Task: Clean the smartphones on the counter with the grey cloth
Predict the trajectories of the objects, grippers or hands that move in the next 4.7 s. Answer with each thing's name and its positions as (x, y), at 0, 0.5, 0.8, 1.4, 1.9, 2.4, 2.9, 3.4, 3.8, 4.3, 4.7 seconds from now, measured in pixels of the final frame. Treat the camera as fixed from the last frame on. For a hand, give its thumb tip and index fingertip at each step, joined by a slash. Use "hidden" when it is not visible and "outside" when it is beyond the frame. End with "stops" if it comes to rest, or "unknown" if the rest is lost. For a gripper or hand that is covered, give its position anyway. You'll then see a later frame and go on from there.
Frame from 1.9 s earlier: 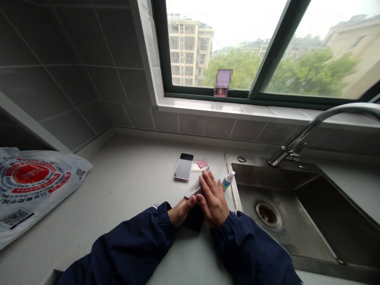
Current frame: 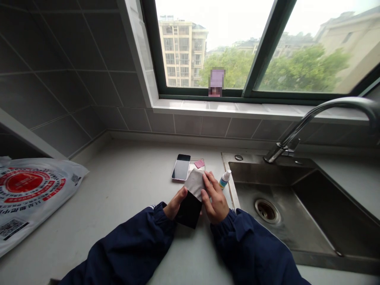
white smartphone: (191, 202) (191, 207) (191, 202) (191, 205) (184, 185) (182, 184) (187, 185) (184, 183) (182, 181) (185, 183) (184, 177)
grey cloth: (196, 182) (194, 185) (196, 183) (196, 184) (184, 193) (177, 198) (178, 201) (182, 198) (181, 198) (182, 201) (187, 194)
left hand: (188, 187)/(202, 184) (196, 196)/(204, 183) (190, 189)/(201, 184) (191, 192)/(203, 186) (169, 172)/(187, 167) (165, 173)/(186, 172) (171, 176)/(188, 174) unknown
right hand: (205, 191)/(203, 174) (203, 195)/(201, 177) (206, 191)/(203, 175) (204, 193)/(202, 175) (193, 205)/(188, 188) (183, 221)/(176, 207) (183, 219)/(177, 209) (187, 212)/(181, 205) (188, 211)/(182, 204) (187, 215)/(179, 206) (199, 203)/(192, 189)

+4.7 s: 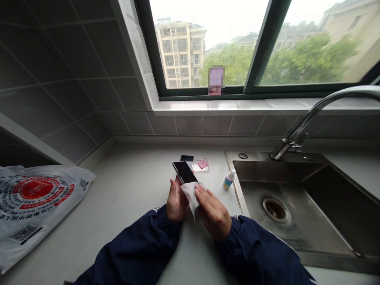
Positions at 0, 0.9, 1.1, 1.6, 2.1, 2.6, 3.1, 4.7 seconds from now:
white smartphone: (188, 179) (192, 177) (189, 179) (183, 185) (182, 188) (189, 187) (195, 208) (191, 192)
grey cloth: (192, 196) (207, 199) (204, 203) (200, 210) (211, 193) (190, 202) (197, 197) (192, 208)
left hand: (173, 178)/(186, 168) (172, 175)/(185, 167) (170, 176)/(189, 169) (166, 176)/(187, 169) (164, 174)/(190, 172) (173, 176)/(199, 177) (187, 184)/(207, 181) (173, 178)/(200, 179)
right hand: (204, 204)/(196, 191) (205, 194)/(204, 189) (203, 195)/(200, 189) (197, 203)/(202, 210) (213, 188)/(209, 186) (195, 218)/(187, 197) (196, 209)/(200, 184) (187, 230)/(182, 204)

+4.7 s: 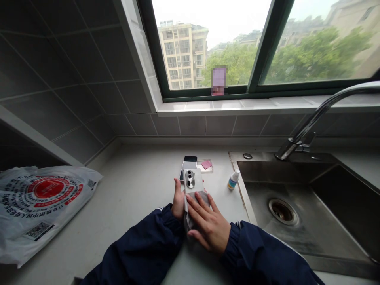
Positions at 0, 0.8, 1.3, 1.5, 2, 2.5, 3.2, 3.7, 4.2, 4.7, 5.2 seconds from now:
white smartphone: (195, 192) (198, 201) (200, 208) (199, 206) (200, 211) (201, 212) (197, 201) (194, 199) (198, 202) stops
grey cloth: (196, 208) (201, 197) (202, 191) (203, 190) (202, 193) (205, 193) (200, 200) (200, 200) (205, 198) (208, 196) (212, 198)
right hand: (191, 231)/(186, 204) (201, 205)/(198, 184) (204, 199)/(203, 183) (205, 199)/(204, 183) (204, 201)/(202, 182) (212, 195)/(206, 180) (204, 204)/(199, 188) (201, 207)/(198, 191) (206, 199)/(205, 194) (209, 196)/(210, 188) (217, 190)/(216, 188)

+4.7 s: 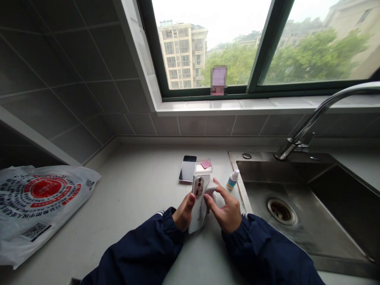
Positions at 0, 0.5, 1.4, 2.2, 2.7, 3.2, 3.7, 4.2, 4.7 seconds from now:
white smartphone: (198, 203) (197, 200) (192, 194) (188, 191) stops
grey cloth: (207, 196) (211, 197) (212, 197) (194, 210) (195, 210) (196, 204) (199, 201) (192, 205) (193, 203)
left hand: (186, 190)/(203, 188) (182, 180)/(208, 183) (176, 177)/(197, 177) (174, 177)/(193, 176) stops
right hand: (208, 196)/(210, 187) (216, 190)/(215, 188) (211, 202)/(209, 199) (190, 233)/(182, 209) (191, 229)/(185, 206) (196, 218)/(191, 204) (196, 216)/(191, 201) (191, 231)/(184, 209) (192, 228)/(186, 204)

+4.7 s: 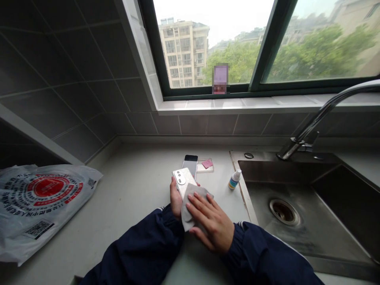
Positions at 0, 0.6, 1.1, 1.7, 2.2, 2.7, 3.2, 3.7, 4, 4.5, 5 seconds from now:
white smartphone: (188, 191) (191, 191) (196, 197) (198, 200) (188, 188) (186, 188) (186, 187) (187, 187) (188, 188) (190, 189) (193, 193)
grey cloth: (194, 203) (195, 200) (198, 200) (198, 197) (191, 209) (191, 209) (191, 208) (191, 209) (191, 208) (191, 207) (196, 204)
left hand: (175, 176)/(193, 175) (178, 177)/(199, 178) (181, 180)/(204, 182) (183, 183)/(208, 186) (169, 176)/(194, 174) (170, 175)/(192, 174) (170, 175)/(192, 174) (171, 175)/(193, 173) (172, 175)/(194, 174) (175, 175)/(196, 175) (180, 176)/(203, 178)
right hand: (194, 228)/(187, 204) (193, 229)/(189, 201) (192, 231)/(189, 200) (193, 227)/(191, 198) (191, 237)/(185, 210) (192, 234)/(185, 210) (192, 234)/(185, 210) (192, 234)/(185, 209) (192, 233)/(185, 209) (193, 232)/(185, 208) (194, 226)/(187, 203)

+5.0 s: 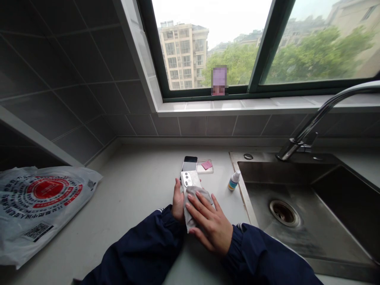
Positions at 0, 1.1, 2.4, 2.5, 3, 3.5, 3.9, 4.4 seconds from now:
white smartphone: (192, 194) (199, 203) (191, 196) (189, 194) (188, 192) (188, 192) (189, 192) (194, 199)
grey cloth: (195, 206) (202, 199) (198, 201) (197, 202) (192, 201) (194, 202) (196, 200) (199, 199)
left hand: (179, 177)/(203, 180) (186, 182)/(206, 181) (177, 177)/(199, 176) (174, 177)/(197, 176) (172, 177)/(197, 177) (173, 177)/(197, 178) (174, 177)/(198, 177) (179, 179)/(204, 178)
right hand: (193, 228)/(186, 205) (196, 217)/(197, 192) (197, 222)/(190, 202) (196, 224)/(189, 206) (200, 215)/(190, 210) (203, 214)/(194, 205) (198, 217)/(192, 201) (201, 215)/(196, 195)

